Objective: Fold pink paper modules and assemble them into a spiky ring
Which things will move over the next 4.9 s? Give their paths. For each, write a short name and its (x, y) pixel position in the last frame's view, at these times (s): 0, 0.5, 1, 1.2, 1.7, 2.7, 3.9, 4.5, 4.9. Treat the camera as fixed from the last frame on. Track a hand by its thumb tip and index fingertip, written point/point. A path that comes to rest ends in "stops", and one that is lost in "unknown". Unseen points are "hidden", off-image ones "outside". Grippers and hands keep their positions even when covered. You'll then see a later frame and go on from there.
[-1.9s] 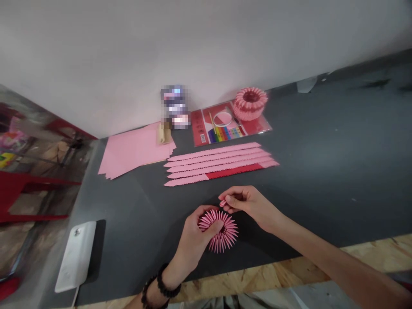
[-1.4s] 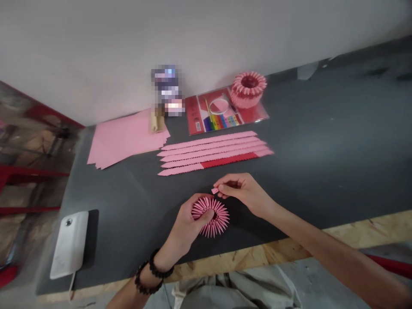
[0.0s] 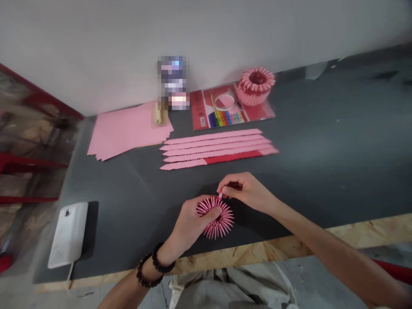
pink and red module strip: (218, 160) (218, 160) (218, 160) (218, 160) (218, 160) (215, 159) (209, 169) (207, 170) (197, 177)
folded pink paper module: (220, 197) (218, 196) (217, 200) (217, 202) (214, 204) hidden hidden hidden hidden
short stack of pink modules: (268, 151) (268, 151) (268, 151) (268, 151) (268, 151) (270, 151) (261, 171) (266, 174) (256, 192)
left hand: (222, 207)/(221, 201) (221, 207)/(221, 201) (222, 209)/(221, 203) (224, 212)/(221, 197) (223, 211)/(219, 192) (218, 209)/(217, 194) (221, 208)/(218, 194) (221, 207)/(218, 194) (227, 209)/(226, 198)
right hand: (219, 190)/(218, 193) (217, 192)/(215, 192) (215, 197)/(217, 195) (215, 199)/(216, 197) (216, 202)/(218, 202) (228, 158)/(227, 159) (260, 174)/(252, 173) (255, 176)/(254, 171) (244, 193)/(250, 190)

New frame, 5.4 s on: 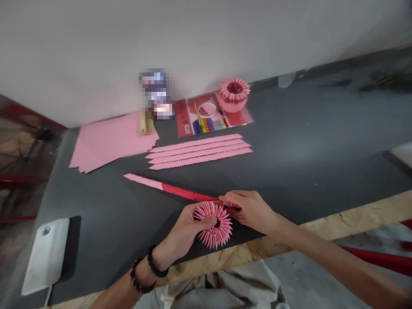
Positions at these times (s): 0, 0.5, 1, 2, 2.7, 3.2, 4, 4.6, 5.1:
spiky pink paper ring: (213, 224) (209, 222) (200, 223) (201, 217) (194, 215) (193, 215) (198, 220) (199, 222) (199, 223)
pink and red module strip: (173, 190) (169, 187) (168, 188) (179, 173) stops
short stack of pink modules: (230, 204) (237, 190) hidden hidden (213, 178) (213, 178) (208, 187) (212, 185) (208, 191)
left hand: (220, 219)/(220, 212) (216, 216)/(219, 204) (205, 219)/(205, 206) (201, 206)/(204, 197) (198, 206)/(198, 200) (197, 205)/(197, 200) (204, 211)/(203, 205) (203, 212)/(203, 203) (202, 213)/(199, 199)
right hand: (228, 205)/(221, 205) (234, 193)/(232, 190) (204, 195)/(205, 192) (212, 179)/(207, 178) (213, 182)/(205, 173) (211, 183)/(210, 177) (209, 185)/(208, 172) (210, 185)/(210, 177) (206, 191)/(211, 174)

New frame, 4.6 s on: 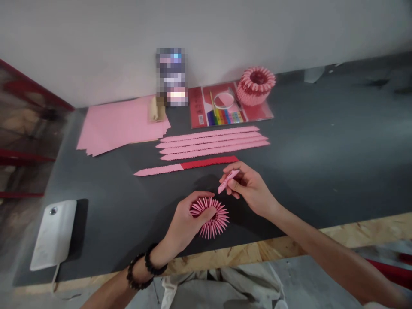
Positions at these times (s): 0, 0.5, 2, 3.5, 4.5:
short stack of pink modules: (228, 180) (224, 187) (221, 188) stops
left hand: (215, 207)/(215, 197) (213, 208)/(210, 193) (215, 209)/(211, 193) (215, 208)/(209, 190) (215, 209)/(205, 186)
right hand: (226, 180)/(225, 172) (221, 186)/(226, 168) (217, 190)/(222, 173) (217, 190)/(217, 177) (215, 199)/(215, 182)

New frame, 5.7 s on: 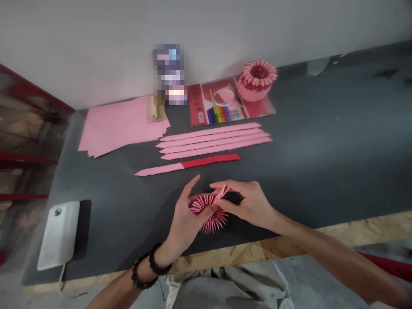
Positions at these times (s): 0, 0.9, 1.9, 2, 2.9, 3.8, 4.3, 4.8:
short stack of pink modules: (221, 192) (226, 182) (229, 186) (232, 192) stops
folded pink paper module: hidden hidden hidden hidden (220, 185) (218, 191) (218, 190) (218, 194)
left hand: (217, 202)/(200, 177) (216, 202)/(199, 176) (216, 203)/(198, 178) (216, 203)/(198, 178) (213, 199)/(212, 188) (217, 203)/(215, 193) (218, 204)/(217, 196) (221, 208)/(219, 196)
right hand: (217, 200)/(211, 188) (227, 185)/(220, 176) (220, 188)/(217, 179) (218, 193)/(214, 187) (223, 181)/(219, 185) (219, 184)/(221, 194) (219, 184)/(218, 191) (217, 186)/(219, 197)

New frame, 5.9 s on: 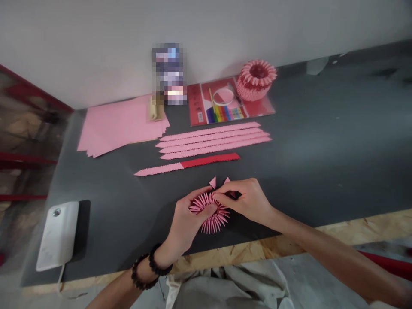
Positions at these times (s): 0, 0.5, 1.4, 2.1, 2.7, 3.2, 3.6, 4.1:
spiky pink paper ring: (210, 212) (205, 204) (205, 203) (207, 206) (207, 213) stops
short stack of pink modules: (228, 182) (232, 186) hidden (230, 168) stops
folded pink paper module: (213, 182) (213, 182) (224, 177) (223, 184) (219, 186) (221, 188) (217, 183) (214, 191)
left hand: (218, 203)/(212, 188) (201, 193)/(203, 188) (201, 192)/(203, 185) (208, 195)/(209, 185) (213, 202)/(213, 193) (215, 202)/(213, 192) (211, 208)/(212, 191) (212, 201)/(209, 198)
right hand: (216, 194)/(215, 199) (232, 194)/(225, 185) (228, 175)/(218, 175) (222, 186)/(220, 178) (220, 184)/(218, 185) (219, 188)/(216, 186) (219, 185)/(214, 182) (217, 185)/(218, 186)

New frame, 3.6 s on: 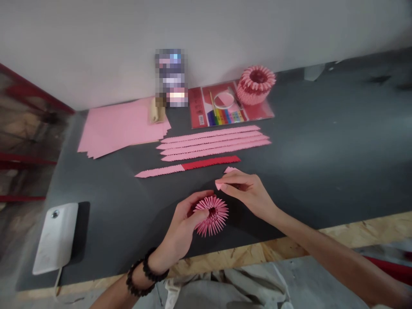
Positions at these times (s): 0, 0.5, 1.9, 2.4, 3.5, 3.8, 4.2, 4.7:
short stack of pink modules: (230, 170) (230, 170) (230, 170) (230, 170) (232, 171) (233, 173) (229, 174) (225, 181)
folded pink paper module: (219, 185) (217, 194) (215, 197) (213, 203) hidden hidden hidden hidden
left hand: (212, 210)/(213, 193) (213, 204)/(210, 200) (216, 208)/(217, 202) (217, 210)/(219, 202) (213, 200)/(214, 196) (209, 198)/(211, 195) (215, 204)/(212, 194) (210, 202)/(209, 195)
right hand: (220, 188)/(215, 184) (218, 188)/(219, 189) (218, 196)/(215, 191) (217, 202)/(213, 199) (234, 172)/(228, 166) (236, 171)/(225, 168) (234, 172)/(224, 175) (225, 181)/(218, 179)

